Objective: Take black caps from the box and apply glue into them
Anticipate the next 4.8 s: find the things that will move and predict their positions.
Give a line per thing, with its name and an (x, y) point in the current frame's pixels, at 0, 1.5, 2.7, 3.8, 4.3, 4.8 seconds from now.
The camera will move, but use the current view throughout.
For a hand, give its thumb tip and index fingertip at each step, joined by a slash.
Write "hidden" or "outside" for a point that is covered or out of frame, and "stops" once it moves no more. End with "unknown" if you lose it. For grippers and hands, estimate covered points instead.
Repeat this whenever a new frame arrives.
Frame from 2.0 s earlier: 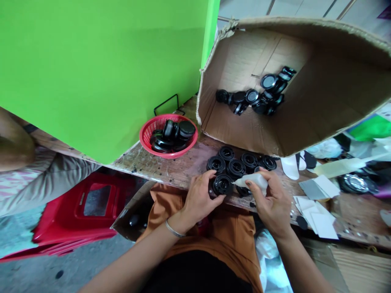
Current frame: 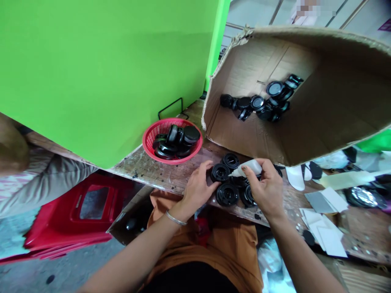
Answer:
small white glue bottle: (247, 168) (236, 166) (285, 200) (279, 187) (293, 196) (295, 206)
left hand: (218, 183)/(214, 162) (217, 184)/(212, 162) (211, 190)/(215, 182) stops
right hand: (246, 166)/(250, 168) (234, 163)/(237, 163) (286, 199)/(287, 197) (277, 185)/(280, 186) (289, 194)/(295, 194) (292, 205)/(295, 204)

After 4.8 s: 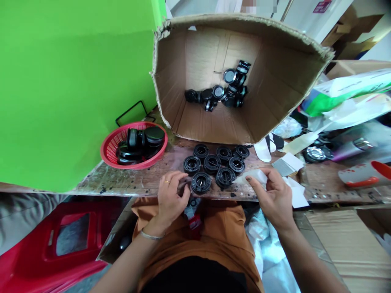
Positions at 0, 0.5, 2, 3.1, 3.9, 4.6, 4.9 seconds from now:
small white glue bottle: (252, 177) (244, 162) (225, 148) (230, 158) (223, 158) (222, 141) (219, 142)
left hand: (186, 184)/(187, 175) (185, 184)/(187, 176) (185, 174)/(182, 163) stops
right hand: (250, 177)/(253, 175) (242, 160)/(246, 160) (222, 146)/(226, 147) (227, 157)/(231, 158) (221, 157)/(224, 157) (220, 137)/(225, 138) (216, 140)/(221, 141)

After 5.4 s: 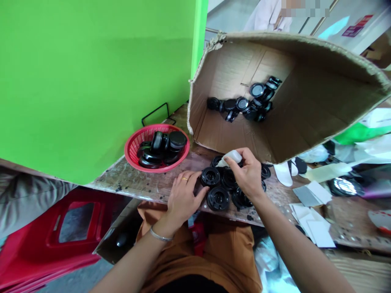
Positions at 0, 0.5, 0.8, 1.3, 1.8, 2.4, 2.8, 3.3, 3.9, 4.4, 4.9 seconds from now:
small white glue bottle: (231, 159) (234, 148) (235, 148) (232, 157) (271, 159) (275, 162) (273, 161) (259, 155) (270, 169) (275, 169) (293, 179)
right hand: (228, 157)/(231, 158) (231, 147)/(235, 148) (232, 146)/(237, 148) (228, 155)/(231, 156) (277, 154)/(277, 157) (277, 158)/(278, 160) (272, 158)/(276, 161) (257, 153)/(260, 156) (268, 167)/(271, 170) (275, 165)/(278, 168) (299, 173)/(298, 176)

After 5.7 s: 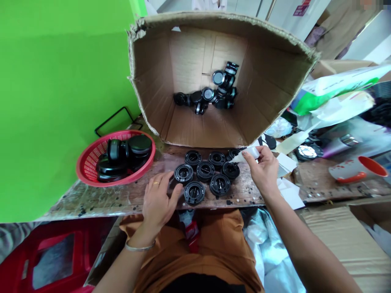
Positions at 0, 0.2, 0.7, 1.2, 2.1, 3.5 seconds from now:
small white glue bottle: (247, 155) (241, 157) (256, 167) (260, 164) (262, 145) (249, 146)
right hand: (245, 152)/(250, 155) (239, 155)/(245, 157) (251, 166)/(255, 168) (257, 162)/(261, 164) (263, 140)/(265, 144) (247, 143)/(251, 147)

